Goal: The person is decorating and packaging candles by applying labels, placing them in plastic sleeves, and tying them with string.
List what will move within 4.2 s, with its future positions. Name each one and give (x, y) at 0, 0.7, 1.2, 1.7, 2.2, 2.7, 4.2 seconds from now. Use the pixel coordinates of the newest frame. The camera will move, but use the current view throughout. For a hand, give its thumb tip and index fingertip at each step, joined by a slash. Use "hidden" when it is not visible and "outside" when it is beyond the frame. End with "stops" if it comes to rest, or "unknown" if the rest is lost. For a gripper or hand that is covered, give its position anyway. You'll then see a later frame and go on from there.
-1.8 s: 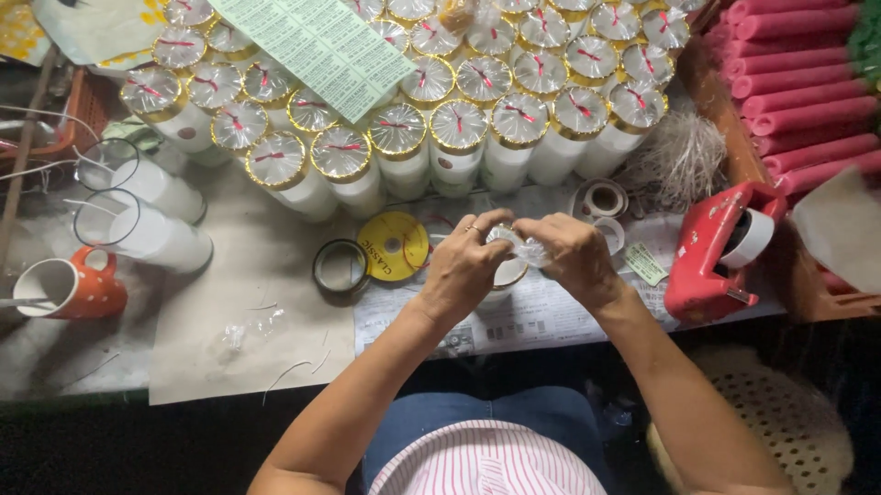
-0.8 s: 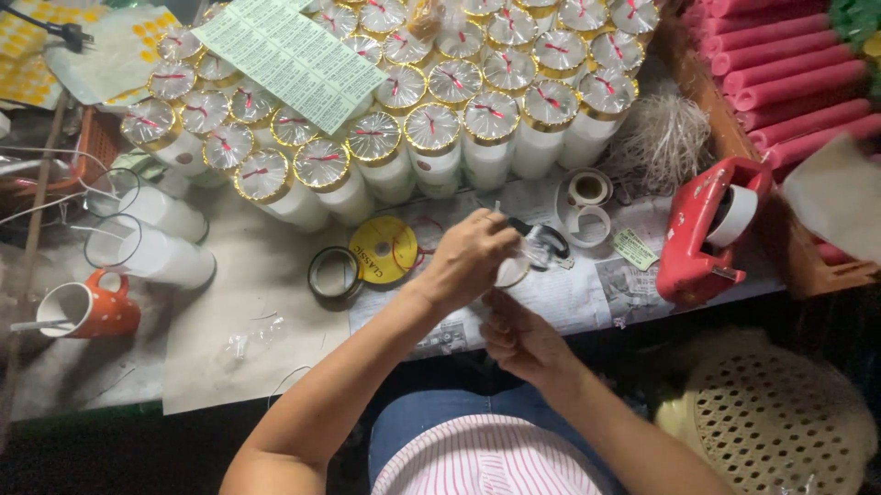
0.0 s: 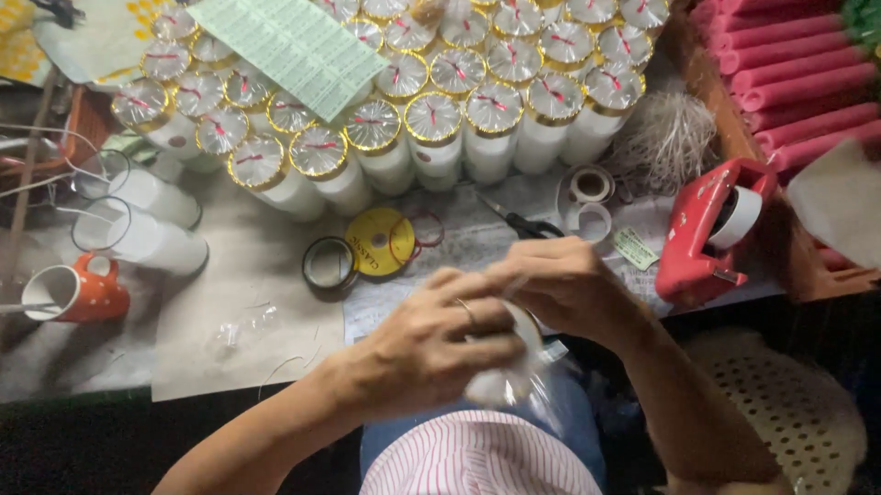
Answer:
white glass candle with gold rim and clear wrap: (507, 355) (460, 270) (464, 263) (462, 268) (460, 274) (476, 273) (458, 271)
left hand: (509, 346)/(518, 353) (458, 253)/(464, 261) (460, 247)/(469, 252) (459, 252)/(459, 258) (464, 248)/(457, 251) (458, 245)/(463, 245) (448, 260)/(451, 256)
right hand: (506, 288)/(481, 290) (475, 220)/(473, 239) (506, 240)/(504, 256) (491, 274)/(484, 288) (482, 279)/(474, 289) (479, 284)/(471, 298) (441, 243)/(444, 247)

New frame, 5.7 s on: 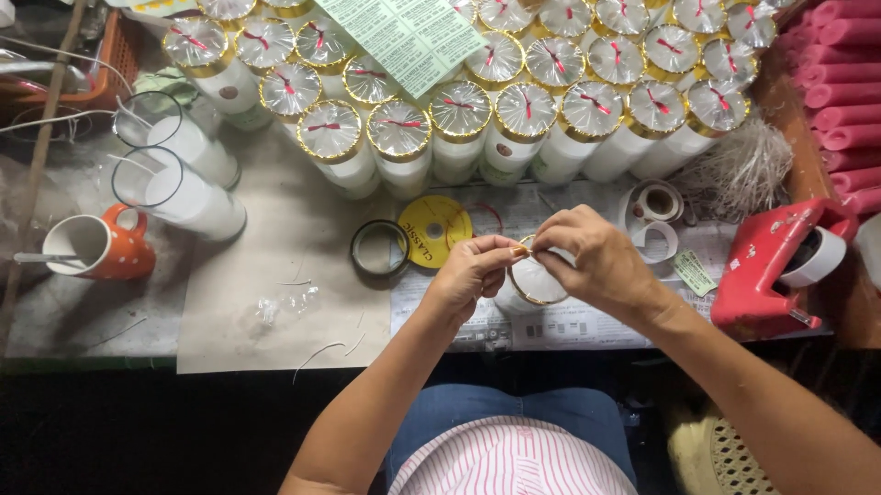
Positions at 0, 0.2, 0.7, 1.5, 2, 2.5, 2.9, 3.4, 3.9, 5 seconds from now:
black-handled scissors: hidden hidden hidden hidden hidden (579, 232) (688, 296) (566, 323) (602, 258) (579, 238)
thin red ribbon: (485, 220) (485, 220) (485, 220) (485, 220) (485, 220) (485, 220) (485, 220) (485, 220) (485, 220) (466, 301)
left hand: (520, 255)/(523, 249) (523, 253)/(525, 248) (514, 294)/(511, 304) (526, 270)/(529, 275) (546, 290)/(545, 299) (530, 244)/(525, 247) (570, 224)/(564, 227) (537, 259)/(531, 262) (376, 323)/(389, 274) (451, 308)/(454, 307)
right hand: (537, 256)/(535, 250) (546, 230)/(545, 232) (556, 216)/(557, 213) (562, 214)/(558, 211) (556, 203)/(546, 199) (592, 260)/(592, 240) (682, 333)/(656, 298) (589, 347)/(547, 323) (607, 272)/(609, 238) (493, 297)/(482, 292)

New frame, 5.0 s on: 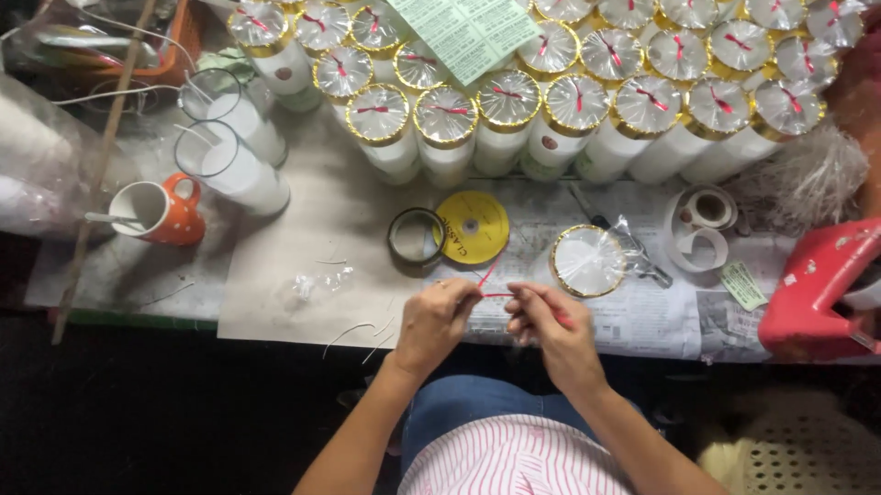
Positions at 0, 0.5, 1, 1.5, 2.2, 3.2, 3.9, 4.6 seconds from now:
thin red ribbon: (496, 293) (574, 305) (596, 272) (607, 248) (577, 228) (581, 236) (580, 236) (580, 213)
left hand: (479, 299)/(482, 299) (569, 307)/(569, 306) (570, 270)/(587, 248) (578, 271)/(587, 263) (571, 220)/(574, 220) (572, 257)/(574, 235) (579, 250)/(574, 257) (569, 276)/(566, 277)
right hand: (523, 292)/(511, 285) (583, 310)/(582, 303) (625, 277)/(618, 278) (592, 226)/(587, 225) (579, 245)/(574, 249) (588, 248)/(585, 243) (581, 225)/(572, 219) (587, 212)/(582, 205)

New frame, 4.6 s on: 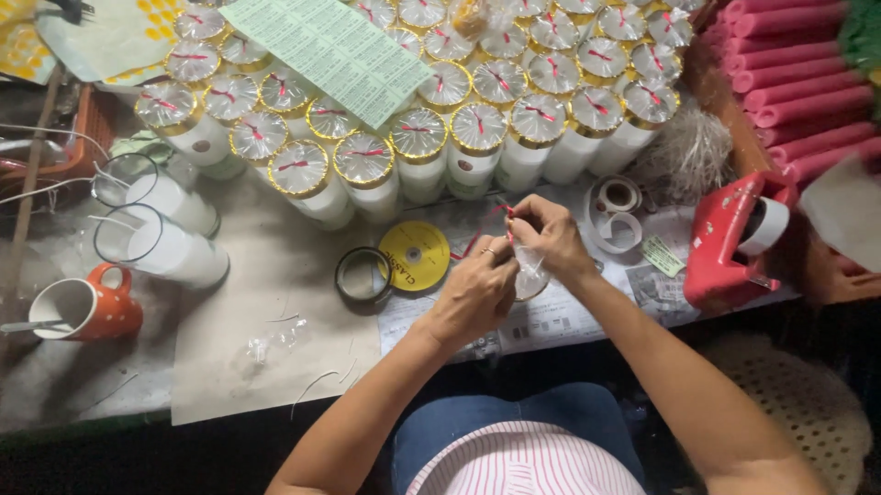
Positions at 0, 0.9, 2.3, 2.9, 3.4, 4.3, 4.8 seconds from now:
white glass candle with gold rim and clear wrap: (520, 278) (510, 263) (507, 260) (511, 271) (518, 268) (418, 263) (229, 193)
black-handled scissors: hidden (576, 315) (619, 311) (565, 255) (583, 241) (548, 264) (549, 261)
thin red ribbon: (508, 223) (510, 251) (518, 247) (515, 252) (515, 252) (408, 256) (218, 183)
left hand: (512, 281)/(509, 282) (497, 250)/(494, 239) (530, 261)/(530, 225) (530, 227)/(533, 221) (514, 252)/(515, 253) (463, 282)/(393, 221) (261, 187)/(187, 174)
right hand: (517, 221)/(511, 216) (598, 352)/(563, 314) (621, 342)/(616, 300) (585, 289)/(572, 240) (598, 263)/(588, 238) (554, 304)/(556, 267) (565, 323)/(561, 300)

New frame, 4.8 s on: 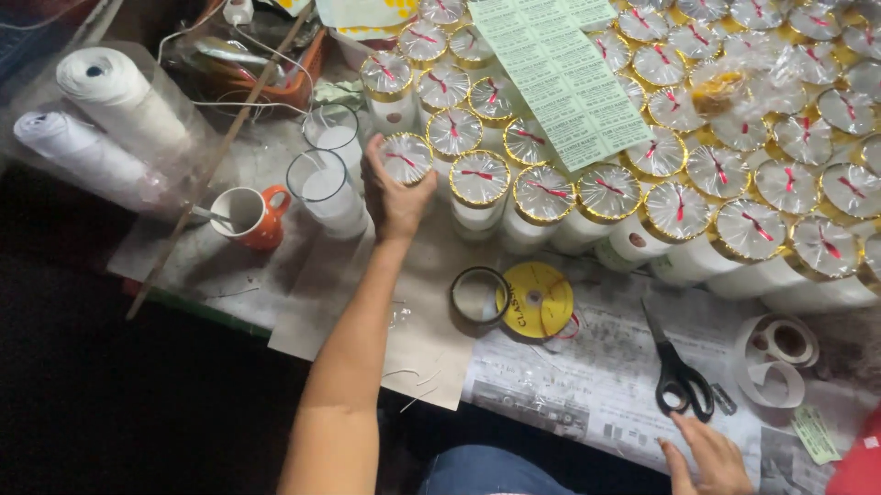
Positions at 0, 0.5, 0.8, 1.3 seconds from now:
white glass candle with gold rim and clear wrap: (407, 170) (408, 162) (411, 133) (406, 130)
thin red ribbon: (403, 158) (401, 146) (408, 118) (402, 111)
left hand: (432, 174)/(380, 138) (438, 207)/(397, 196) (418, 189)/(391, 167) (370, 200)/(293, 202)
right hand: (666, 441)/(672, 415) (665, 464)/(665, 433) (655, 470)/(655, 440) (693, 438)/(699, 421)

